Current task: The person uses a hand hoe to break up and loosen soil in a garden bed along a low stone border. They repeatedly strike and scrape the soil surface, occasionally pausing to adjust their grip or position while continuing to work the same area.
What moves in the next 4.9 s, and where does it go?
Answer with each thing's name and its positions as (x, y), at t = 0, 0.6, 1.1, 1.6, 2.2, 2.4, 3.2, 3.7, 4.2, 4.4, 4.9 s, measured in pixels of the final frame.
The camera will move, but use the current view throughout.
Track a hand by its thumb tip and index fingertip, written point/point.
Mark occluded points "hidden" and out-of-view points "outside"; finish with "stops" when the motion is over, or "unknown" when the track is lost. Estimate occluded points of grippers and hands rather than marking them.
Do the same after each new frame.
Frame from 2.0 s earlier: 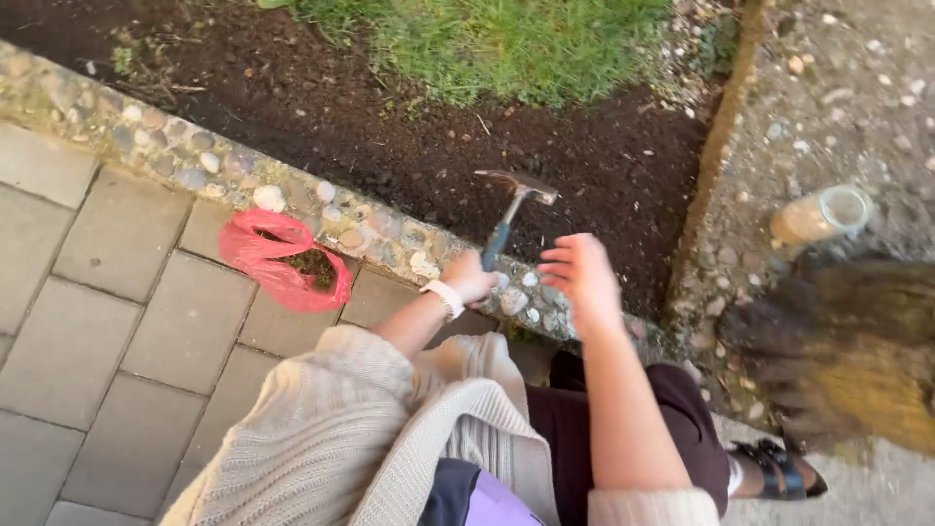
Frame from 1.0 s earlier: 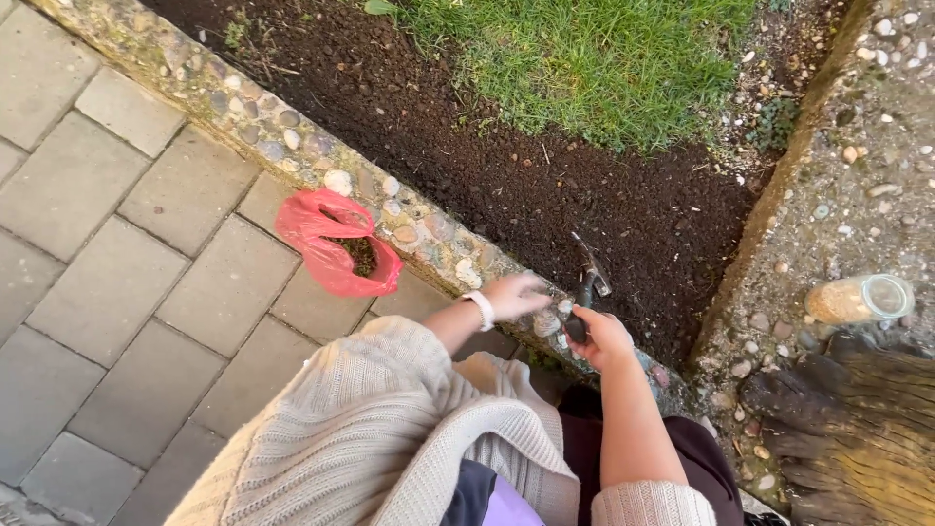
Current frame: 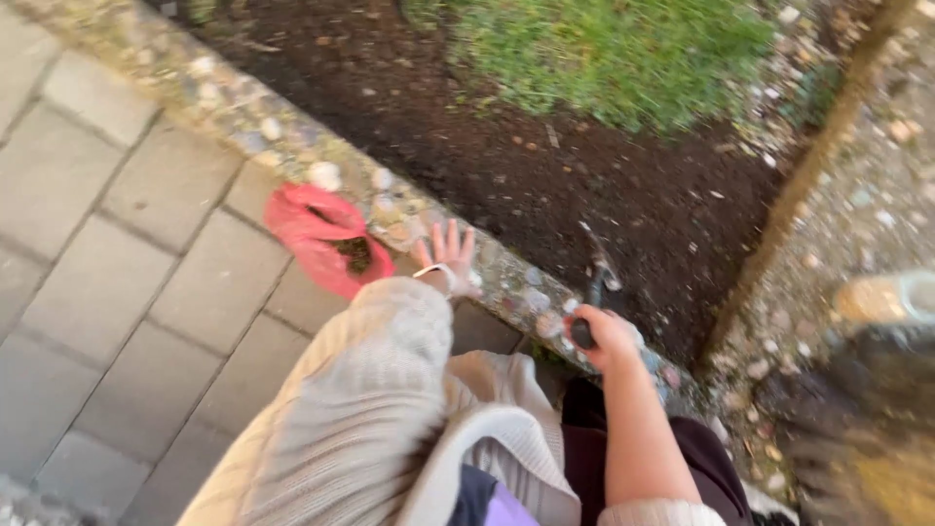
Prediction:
metal hand hoe with blue-black grip: (596, 286) (607, 264) (539, 197) (627, 267) (592, 233) (530, 212) (664, 307) (631, 302) (647, 314) (672, 361) (579, 301)
right hand: (573, 309)/(583, 314) (599, 321)/(609, 304) (565, 255)/(572, 228) (647, 332)/(658, 320) (602, 300)/(609, 294) (556, 272)/(560, 268) (671, 374)/(675, 373) (617, 362)/(621, 359) (637, 377)/(640, 377) (651, 413)/(655, 414) (591, 373)/(593, 371)

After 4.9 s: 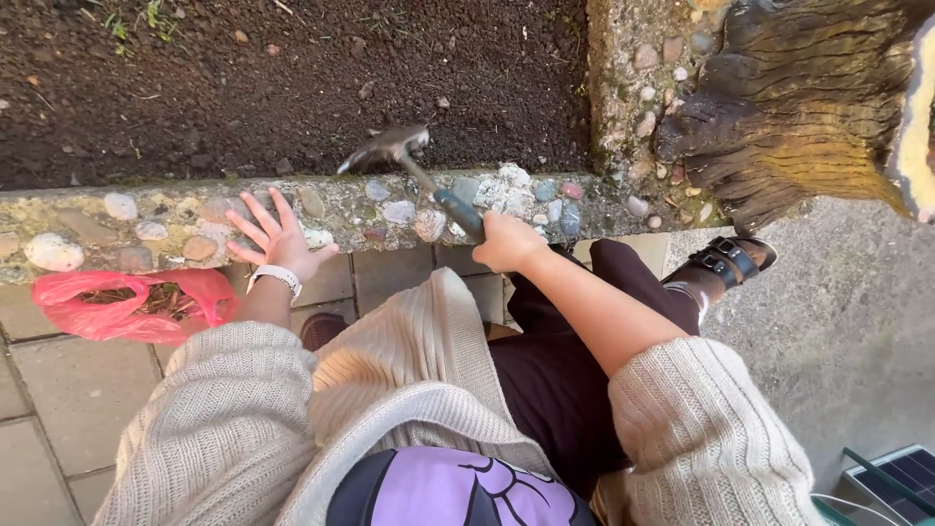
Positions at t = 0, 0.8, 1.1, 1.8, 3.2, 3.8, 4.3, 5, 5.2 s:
metal hand hoe with blue-black grip: (431, 186) (463, 179) (403, 171) (522, 179) (473, 65) (571, 94) (593, 166) (573, 82) (558, 86)
right hand: (483, 252)/(489, 242) (492, 250)/(495, 251) (459, 241)/(468, 240) (562, 236)/(568, 249) (489, 169)/(491, 171) (575, 176)/(578, 175) (593, 230)/(597, 227) (578, 179)/(586, 171) (556, 180)/(576, 170)

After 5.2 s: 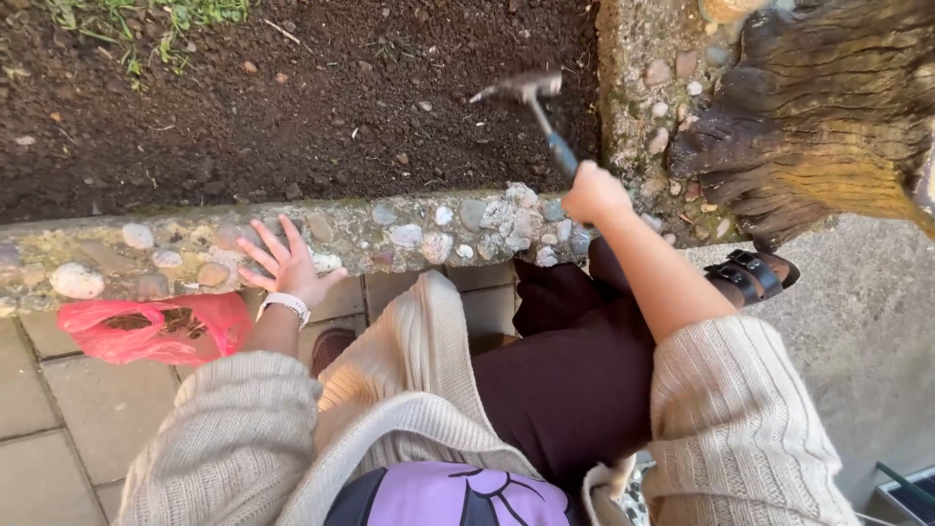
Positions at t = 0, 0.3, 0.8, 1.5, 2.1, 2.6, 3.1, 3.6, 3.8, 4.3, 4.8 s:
metal hand hoe with blue-black grip: (549, 131) (555, 191) (532, 160) (532, 19) (505, 137) (460, 64) stops
right hand: (562, 201)/(583, 189) (586, 242)/(599, 235) (568, 219)/(583, 212) (551, 125)/(564, 114) (571, 209)/(582, 192) (474, 133)/(468, 112) (460, 141)/(454, 133) (450, 147)/(449, 136) (448, 142)/(445, 135) (446, 137)/(443, 131) (443, 142)/(444, 128)

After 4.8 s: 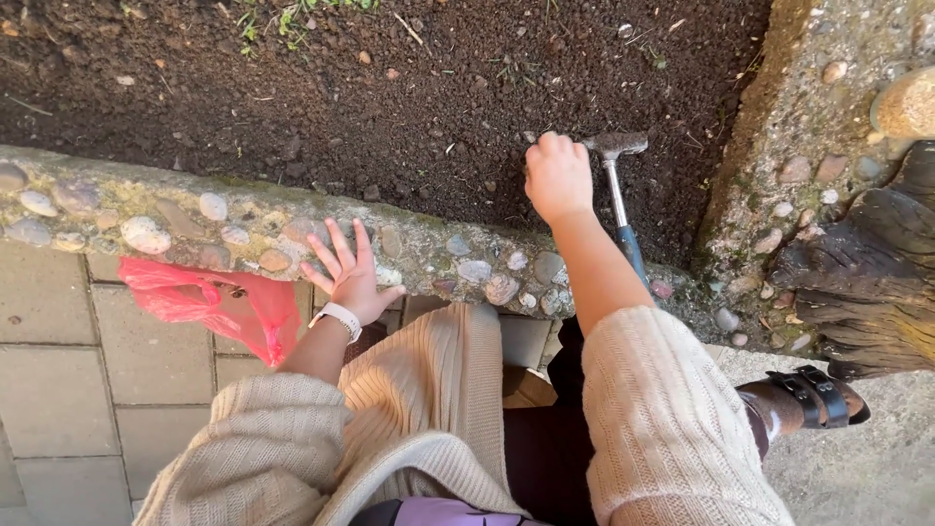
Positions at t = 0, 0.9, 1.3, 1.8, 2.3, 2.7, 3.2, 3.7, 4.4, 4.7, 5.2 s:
metal hand hoe with blue-black grip: (621, 218) (621, 218) (621, 218) (621, 218) (621, 218) (621, 218) (621, 218) (621, 218) (621, 218) (606, 273) (629, 271)
small dark clump of garden debris: hidden hidden hidden hidden (609, 58) (604, 80) (578, 76) (294, 275) hidden hidden hidden
left hand: (399, 290)/(355, 221) (420, 277)/(374, 217) (406, 280)/(369, 215) (396, 289)/(353, 218) (392, 289)/(346, 220) (393, 289)/(346, 221) (394, 289)/(350, 222) (303, 271)/(306, 246) (397, 286)/(352, 212) (392, 282)/(347, 209) (387, 273)/(342, 205)
right hand: (533, 177)/(538, 165) (238, 334)/(240, 309) (346, 249)/(341, 223) (614, 114)/(626, 95) (614, 65)/(617, 58) (598, 94)/(610, 71) (555, 80)/(569, 69) (289, 293)/(289, 271) (557, 214)/(565, 189) (617, 283)/(642, 262) (595, 285)/(620, 282)

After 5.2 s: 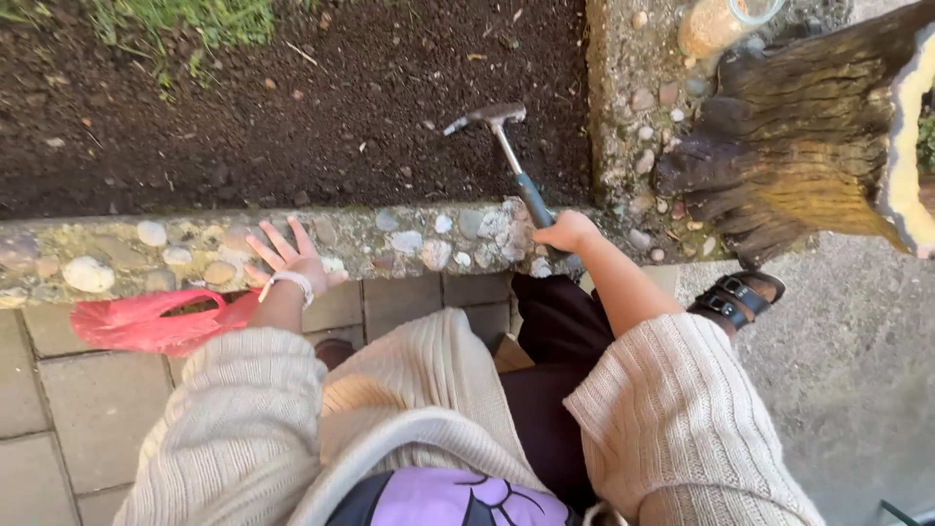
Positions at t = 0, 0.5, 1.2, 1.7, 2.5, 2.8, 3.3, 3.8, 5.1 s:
metal hand hoe with blue-black grip: (517, 171) (508, 196) (482, 188) (444, 190) (484, 163) (515, 85) (495, 124) (462, 138) (406, 174)
right hand: (529, 242)/(551, 238) (508, 268)/(515, 257) (499, 260)/(503, 262) (474, 259)/(479, 251) (499, 223)/(506, 212) (517, 173)/(525, 153) (520, 193)/(522, 177) (474, 206)/(481, 192) (449, 241)/(454, 226)

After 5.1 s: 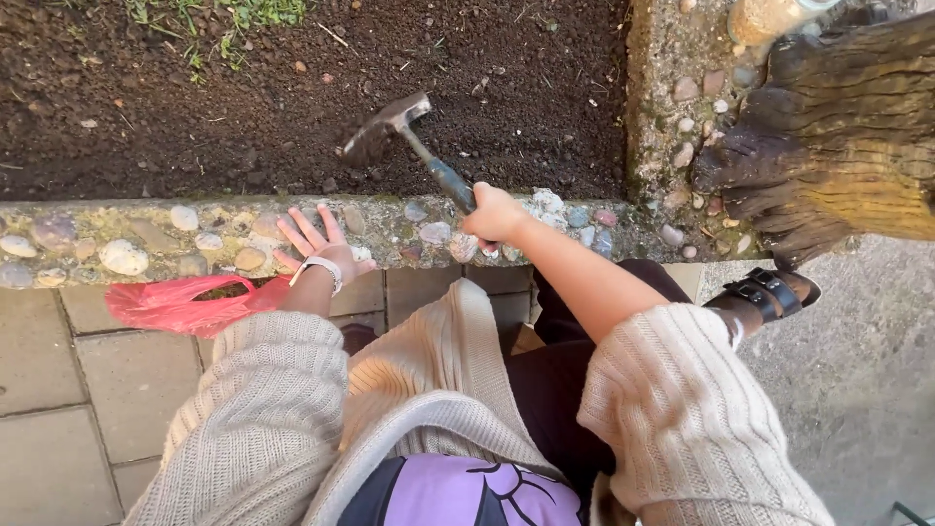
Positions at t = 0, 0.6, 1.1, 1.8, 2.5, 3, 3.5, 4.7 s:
metal hand hoe with blue-black grip: (427, 156) (576, 177) (441, 186) (447, 122) (545, 163) (504, 178) (494, 170) (487, 69)
left hand: (373, 264)/(320, 209) (375, 262)/(321, 208) (374, 262)/(320, 209) (374, 265)/(321, 211) (372, 262)/(319, 206) (368, 248)/(337, 200) (384, 254)/(342, 202) (376, 257)/(325, 204)
right hand: (469, 228)/(474, 212) (562, 236)/(567, 229) (474, 256)/(476, 239) (487, 191)/(496, 177) (540, 227)/(547, 216) (530, 232)/(545, 224) (523, 241)/(529, 241) (503, 149)/(511, 143)

